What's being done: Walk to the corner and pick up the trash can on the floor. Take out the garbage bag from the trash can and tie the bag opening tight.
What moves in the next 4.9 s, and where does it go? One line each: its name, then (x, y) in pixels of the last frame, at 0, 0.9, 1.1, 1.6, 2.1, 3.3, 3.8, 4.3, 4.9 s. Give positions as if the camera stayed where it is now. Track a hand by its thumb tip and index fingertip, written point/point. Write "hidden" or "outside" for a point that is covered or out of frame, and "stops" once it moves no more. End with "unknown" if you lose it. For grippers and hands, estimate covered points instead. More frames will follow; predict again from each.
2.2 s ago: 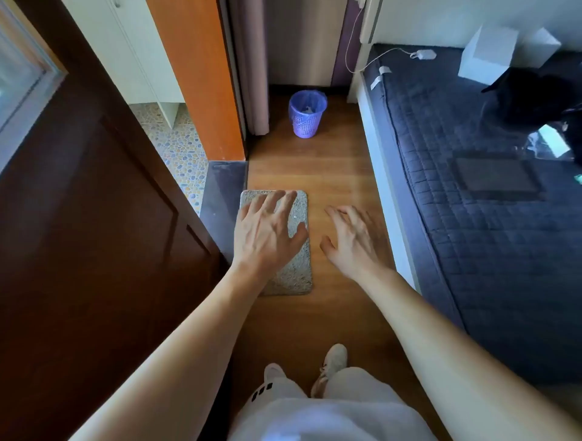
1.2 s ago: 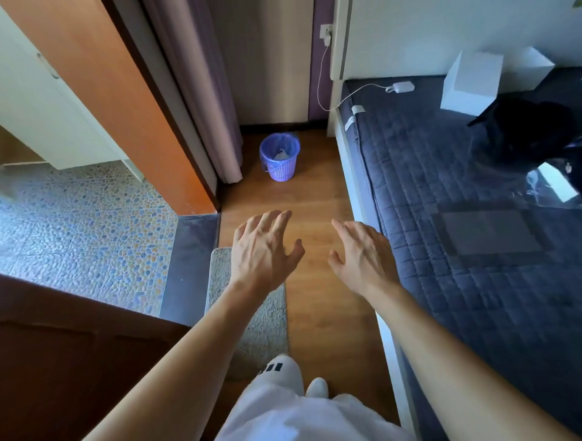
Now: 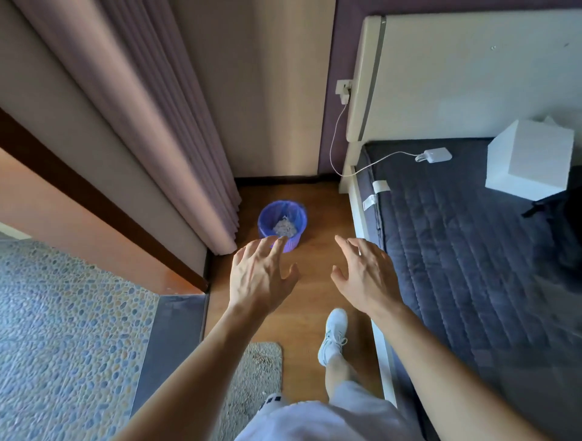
left hand: (294, 269)/(283, 243) (286, 151)/(271, 147) (265, 152)/(251, 150) (254, 167)/(242, 170) (264, 213)/(256, 215) (252, 225)/(256, 228) (258, 221)/(258, 224) (254, 217)/(256, 219) (250, 214)/(251, 217)
right hand: (337, 270)/(340, 240) (327, 144)/(326, 128) (313, 137)/(311, 124) (300, 153)/(295, 142) (303, 189)/(302, 183) (305, 193)/(305, 196) (298, 200)/(300, 202) (292, 193)/(293, 196) (280, 194)/(278, 195)

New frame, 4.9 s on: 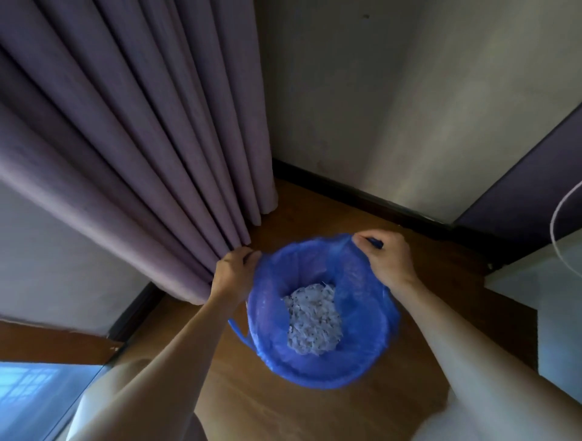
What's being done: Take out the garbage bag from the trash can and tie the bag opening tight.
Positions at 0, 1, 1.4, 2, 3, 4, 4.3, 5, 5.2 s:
blue plastic garbage bag: (318, 311) (311, 315) (314, 319) (316, 306) (323, 324) (314, 314) (321, 309) (332, 311) (329, 308)
left hand: (256, 253)/(256, 260) (268, 355)/(255, 352) (265, 320)/(266, 330) (231, 256)/(229, 274) (319, 293)/(324, 298) (258, 247)/(265, 271) (260, 234)/(270, 267) (318, 278)/(322, 257) (312, 282)/(313, 265)
right hand: (356, 239)/(352, 239) (366, 323)/(380, 319) (360, 323)/(366, 324) (394, 253)/(387, 264) (314, 261)/(312, 265) (323, 249)/(326, 276) (350, 218)/(336, 228) (320, 268)/(311, 261) (319, 271)/(309, 267)

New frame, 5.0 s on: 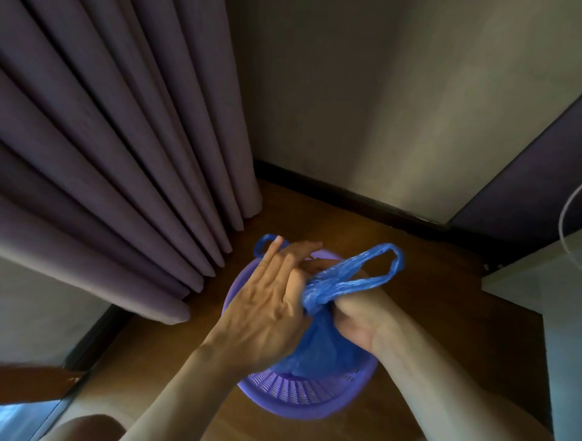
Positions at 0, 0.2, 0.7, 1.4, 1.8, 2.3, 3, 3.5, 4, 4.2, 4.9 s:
blue plastic garbage bag: (320, 336) (317, 333) (301, 342) (312, 322) (306, 332) (296, 334) (286, 333) (288, 326) (285, 322) (284, 316) (284, 327)
left hand: (303, 295)/(308, 269) (296, 299)/(297, 280) (299, 307)/(306, 296) (313, 296)/(315, 271) (290, 293)/(306, 258) (290, 288)/(290, 304) (286, 267)/(303, 282) (276, 270)/(272, 296) (261, 276)/(231, 298) (232, 248)/(221, 272) (186, 266)/(175, 286)
right hand: (305, 283)/(294, 275) (303, 287)/(291, 284) (310, 311)/(306, 280) (315, 243)/(310, 258) (292, 280)/(285, 267) (293, 302)/(299, 301) (288, 299)/(300, 284) (305, 272)/(315, 286) (361, 223)/(378, 263) (396, 216)/(397, 243) (409, 249)/(411, 268)

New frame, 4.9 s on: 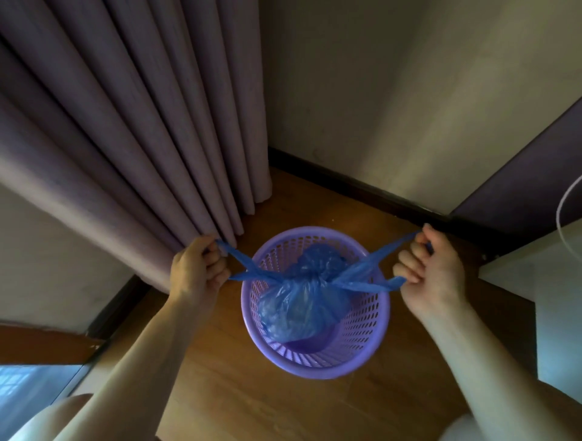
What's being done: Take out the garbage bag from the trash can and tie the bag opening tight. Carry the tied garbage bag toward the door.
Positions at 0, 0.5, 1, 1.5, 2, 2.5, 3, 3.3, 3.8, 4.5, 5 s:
blue plastic garbage bag: (305, 296) (306, 302) (350, 217) hidden hidden hidden hidden hidden hidden hidden hidden
left hand: (214, 239)/(207, 255) (292, 235)/(294, 252) (332, 115)/(347, 129) unknown
right hand: (420, 230)/(422, 246) (322, 239)/(321, 260) (373, 132)/(355, 148) unknown

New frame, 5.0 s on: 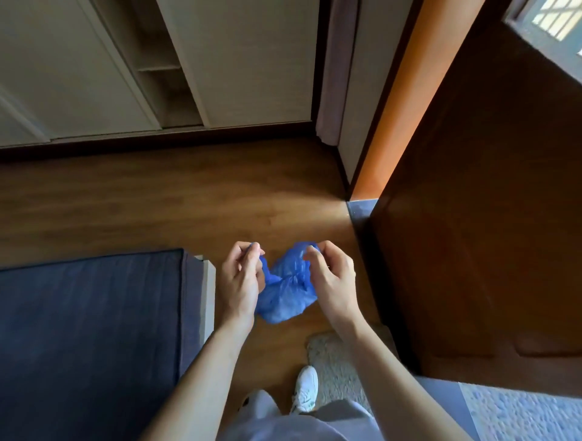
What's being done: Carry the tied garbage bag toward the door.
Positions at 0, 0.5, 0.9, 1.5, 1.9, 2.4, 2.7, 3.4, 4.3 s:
blue plastic garbage bag: (288, 286) (271, 210) (239, 124) (216, 84) (204, 47) (147, 62) (88, 72) outside outside
left hand: (255, 245)/(261, 260) (249, 165)/(253, 174) (224, 97)/(226, 101) (198, 56)/(201, 58) (181, 40)/(183, 37) (118, 52)/(126, 54) (45, 64)/(54, 61) outside outside
right hand: (310, 249)/(313, 269) (290, 167)/(297, 183) (251, 98)/(254, 111) (223, 58)/(226, 66) (202, 34)/(206, 39) (135, 47)/(141, 51) (70, 56)/(79, 62) outside outside

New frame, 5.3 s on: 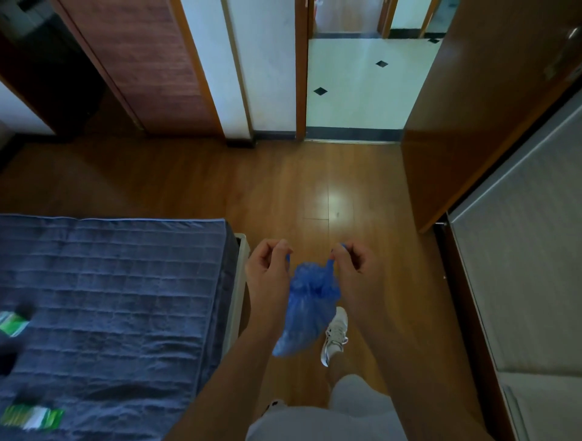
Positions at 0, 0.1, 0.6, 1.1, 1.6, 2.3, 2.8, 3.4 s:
blue plastic garbage bag: (308, 306) (314, 283) (332, 125) (297, 115) (266, 44) (282, 25) (278, 11) (269, 40)
left hand: (284, 244)/(292, 258) (291, 213)/(299, 225) (302, 116)/(310, 124) (270, 81)/(277, 79) (248, 49)/(253, 46) (261, 12)/(266, 14) (260, 5)/(264, 5) (259, 39)/(261, 42)
right hand: (336, 247)/(331, 264) (338, 218)/(334, 233) (349, 112)/(351, 125) (311, 80)/(309, 88) (290, 37)/(287, 46) (292, 12)/(290, 16) (291, 0)/(289, 4) (278, 35)/(277, 35)

